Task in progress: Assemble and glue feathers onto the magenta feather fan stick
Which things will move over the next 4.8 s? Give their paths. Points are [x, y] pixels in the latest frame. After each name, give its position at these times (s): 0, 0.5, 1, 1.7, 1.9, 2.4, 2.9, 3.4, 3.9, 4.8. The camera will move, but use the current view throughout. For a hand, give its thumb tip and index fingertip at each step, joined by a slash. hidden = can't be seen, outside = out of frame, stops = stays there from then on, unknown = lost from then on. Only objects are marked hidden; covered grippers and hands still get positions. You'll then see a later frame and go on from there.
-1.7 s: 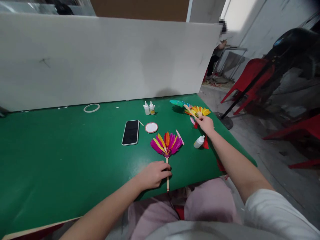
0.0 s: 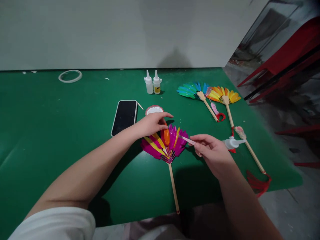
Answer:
pink tweezers: [193, 143] [203, 152] [206, 145] [185, 152] [185, 153] [185, 153] [184, 153] [184, 153] [183, 153] [201, 156]
left hand: [169, 127]/[173, 118] [172, 128]/[175, 119] [173, 132]/[176, 120] [173, 131]/[176, 121] [173, 131]/[177, 122] [174, 131]/[177, 122] [174, 131]/[176, 122] [174, 131]/[177, 121] [175, 130]/[179, 121] [172, 135]/[175, 121]
right hand: [193, 142]/[190, 138] [200, 151]/[193, 150] [198, 146]/[196, 147] [180, 151]/[174, 154] [179, 152]/[173, 154] [178, 152]/[173, 155] [179, 152]/[174, 154] [178, 152]/[173, 155] [180, 153]/[172, 155] [191, 154]/[188, 154]

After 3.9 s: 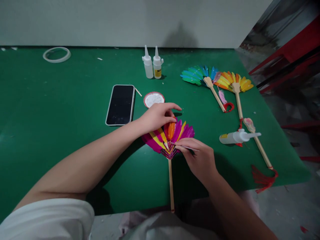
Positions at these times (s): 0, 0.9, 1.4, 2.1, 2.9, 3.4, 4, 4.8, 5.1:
pink tweezers: [185, 146] [207, 150] stops
small pink feather: [222, 97] [222, 97] [222, 97] [222, 97] [211, 119] [199, 140] [178, 119] [182, 124] [182, 123]
white glue bottle with yellow label: [235, 137] [235, 137] [235, 137] [235, 137] [235, 136] [235, 135] [246, 114] [227, 115] [222, 118]
left hand: [177, 120]/[181, 111] [173, 125]/[178, 110] [178, 125]/[177, 112] [174, 125]/[176, 116] [197, 127]/[202, 113] [189, 146]/[206, 147] [171, 121]/[179, 120] [170, 125]/[182, 124] [171, 124]/[182, 123]
right hand: [181, 145]/[173, 147] [195, 148]/[191, 147] [207, 154]/[204, 149] [251, 95]/[248, 101] [209, 133]/[209, 133] [225, 138]/[237, 131] [250, 97]/[251, 101] [209, 113]/[211, 99] [206, 114]/[208, 107]

